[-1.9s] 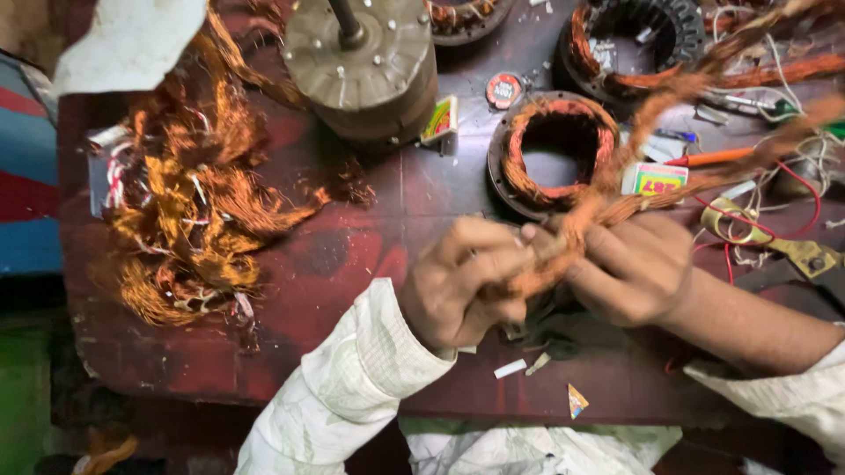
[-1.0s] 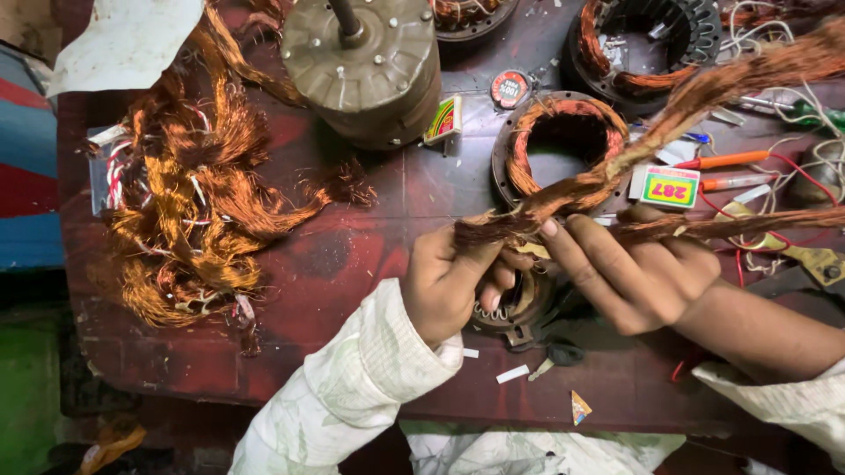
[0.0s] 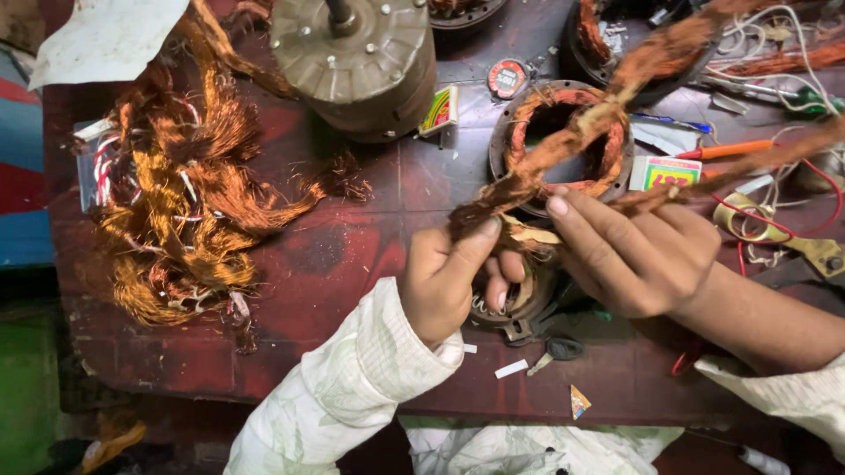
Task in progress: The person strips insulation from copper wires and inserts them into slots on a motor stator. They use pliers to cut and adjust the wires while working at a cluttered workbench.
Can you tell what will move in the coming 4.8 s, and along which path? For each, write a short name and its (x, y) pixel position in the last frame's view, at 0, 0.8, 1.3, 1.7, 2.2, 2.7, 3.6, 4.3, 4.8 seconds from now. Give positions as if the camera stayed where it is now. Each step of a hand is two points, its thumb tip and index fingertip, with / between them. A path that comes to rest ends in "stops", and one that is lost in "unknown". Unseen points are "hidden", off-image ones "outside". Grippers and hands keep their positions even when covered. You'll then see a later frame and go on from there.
long looped copper wire coil: (591, 125) (580, 111) (607, 131) (609, 110) (595, 125) (581, 139) (607, 130) (631, 117) (627, 143)
left hand: (486, 225)/(519, 239) (495, 226)/(513, 238) (498, 222)/(506, 237) (495, 214)/(434, 177) (550, 243)/(540, 222) (549, 263)/(532, 254) (496, 217)/(478, 176) (525, 248)/(486, 160) (545, 276)/(478, 175)
right hand: (572, 227)/(565, 195) (573, 201)/(590, 174) (598, 221)/(579, 231) (586, 221)/(574, 222) (563, 235)/(558, 222) (567, 267)/(558, 252) (590, 247)/(583, 228) (577, 221)/(580, 205) (562, 229)/(569, 210)

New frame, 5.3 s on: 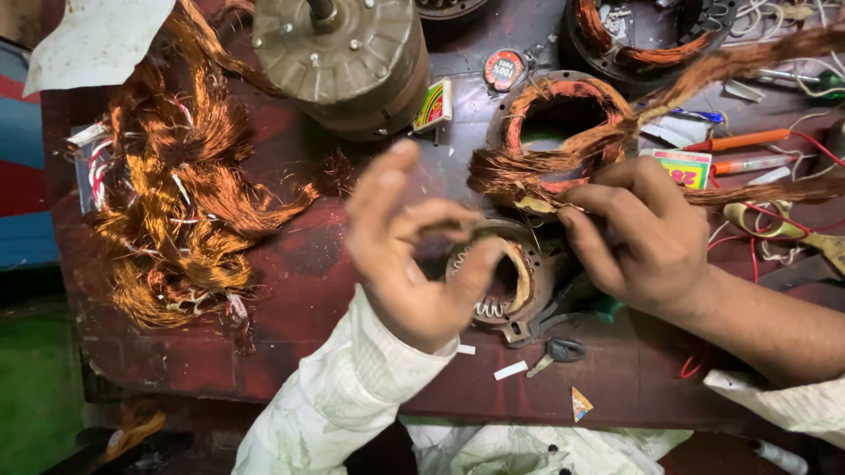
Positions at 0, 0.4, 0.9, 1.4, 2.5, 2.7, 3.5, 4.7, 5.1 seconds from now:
long looped copper wire coil: (636, 123) (647, 154) (606, 134) (625, 161) (629, 152) (630, 155) (602, 123) (621, 138) (603, 126)
left hand: (491, 254)/(389, 177) (490, 223)/(492, 196) (498, 241)/(498, 206) (520, 259)/(525, 229) (519, 265)/(523, 239) (530, 272)/(528, 249) (480, 227)/(477, 201) (497, 239)/(493, 217) (472, 233)/(468, 211)
right hand: (569, 209)/(575, 195) (560, 222)/(574, 198) (580, 235)/(586, 225) (543, 268)/(572, 240) (562, 254)/(577, 242) (563, 257)/(574, 239) (572, 238)/(578, 225) (589, 240)/(596, 225) (549, 263)/(591, 189)

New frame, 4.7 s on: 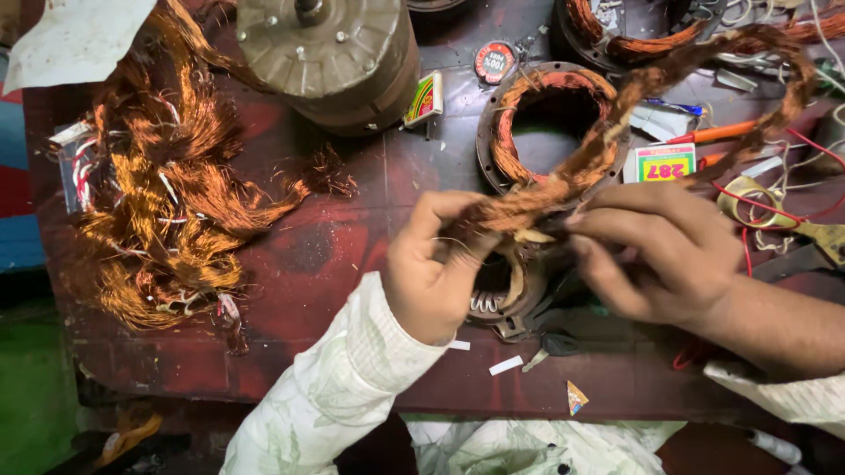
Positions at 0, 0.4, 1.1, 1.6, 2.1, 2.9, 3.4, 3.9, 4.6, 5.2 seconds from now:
long looped copper wire coil: (613, 129) (594, 117) (593, 120) (575, 111) (526, 76) (575, 61) (579, 35) (559, 53) (540, 67) (532, 100)
left hand: (491, 233)/(486, 211) (465, 227)/(462, 206) (487, 236)/(488, 195) (465, 219)/(483, 227) (431, 208)/(473, 214) (490, 273)/(510, 261) (483, 265)/(489, 247) (444, 211)/(439, 190) (353, 220)/(335, 194) (244, 223)/(309, 143)
right hand: (582, 233)/(588, 217) (543, 256)/(583, 180) (591, 209)/(554, 194) (586, 204)/(553, 181) (578, 190)/(557, 167) (629, 165)/(595, 138) (634, 147)/(602, 136) (620, 157)/(591, 149) (616, 167)/(578, 148) (604, 197)/(569, 179)

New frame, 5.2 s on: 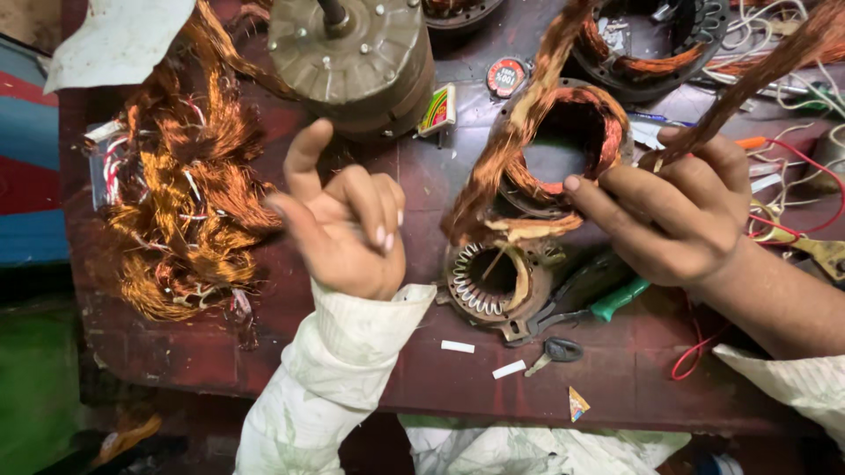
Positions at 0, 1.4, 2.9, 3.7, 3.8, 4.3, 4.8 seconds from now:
long looped copper wire coil: (535, 106) (624, 169) (691, 160) (673, 230) (674, 234) (634, 245) (596, 194)
left hand: (264, 211)/(328, 139) (528, 254)/(507, 224) (514, 249)/(508, 232) (532, 278)/(526, 249) (544, 284)/(515, 242) (503, 245)/(504, 213) (476, 230)/(501, 188)
right hand: (602, 198)/(569, 179) (595, 259)/(586, 263) (762, 173)/(760, 159) (788, 214)/(723, 213) (779, 226)/(725, 221) (721, 231)/(695, 241) (663, 201)/(658, 236)

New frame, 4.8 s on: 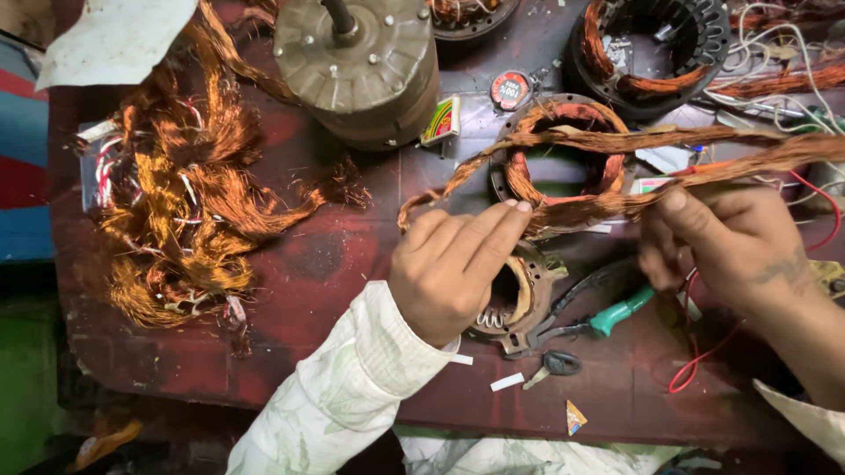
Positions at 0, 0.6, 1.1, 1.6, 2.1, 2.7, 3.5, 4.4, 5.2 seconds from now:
long looped copper wire coil: (607, 206) (603, 140) (620, 142) (604, 138) (603, 138) (610, 133) (611, 134) (617, 132) (625, 145)
left hand: (489, 239)/(518, 199) (509, 251)/(541, 214) (511, 246)/(536, 222) (490, 251)/(529, 236) (516, 248)/(535, 220) (530, 275)/(535, 256) (539, 283)/(513, 259) (553, 289)/(562, 289) (558, 276)/(558, 247)
right hand: (668, 213)/(662, 247) (577, 257)/(576, 217) (611, 261)/(565, 207) (642, 209)/(603, 172) (637, 220)/(612, 188) (614, 281)/(580, 236) (620, 237)/(610, 203) (626, 228)/(624, 197) (587, 316)/(567, 309)

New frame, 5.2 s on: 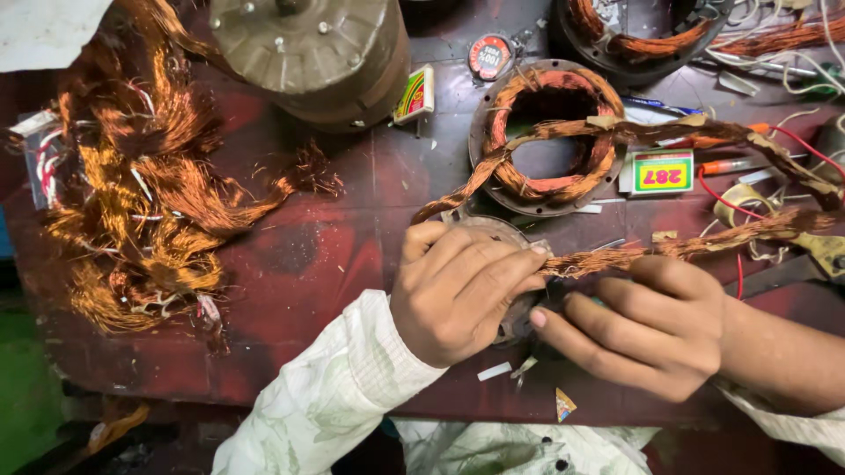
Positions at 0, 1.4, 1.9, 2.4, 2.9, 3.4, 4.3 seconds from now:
long looped copper wire coil: (613, 129) (604, 152) (606, 150) (606, 124) (620, 123) (622, 129) (605, 124)
left hand: (539, 276)/(538, 247) (495, 230)/(495, 220) (485, 234)/(484, 225) (494, 262)/(495, 259) (501, 270)/(503, 272) (529, 283)/(528, 274) (545, 279)/(525, 274)
right hand: (573, 314)/(551, 310) (561, 376)/(568, 356) (571, 387)/(571, 355) (614, 238)/(608, 213) (597, 233)/(587, 210) (580, 274)/(574, 266) (570, 291)/(556, 268)

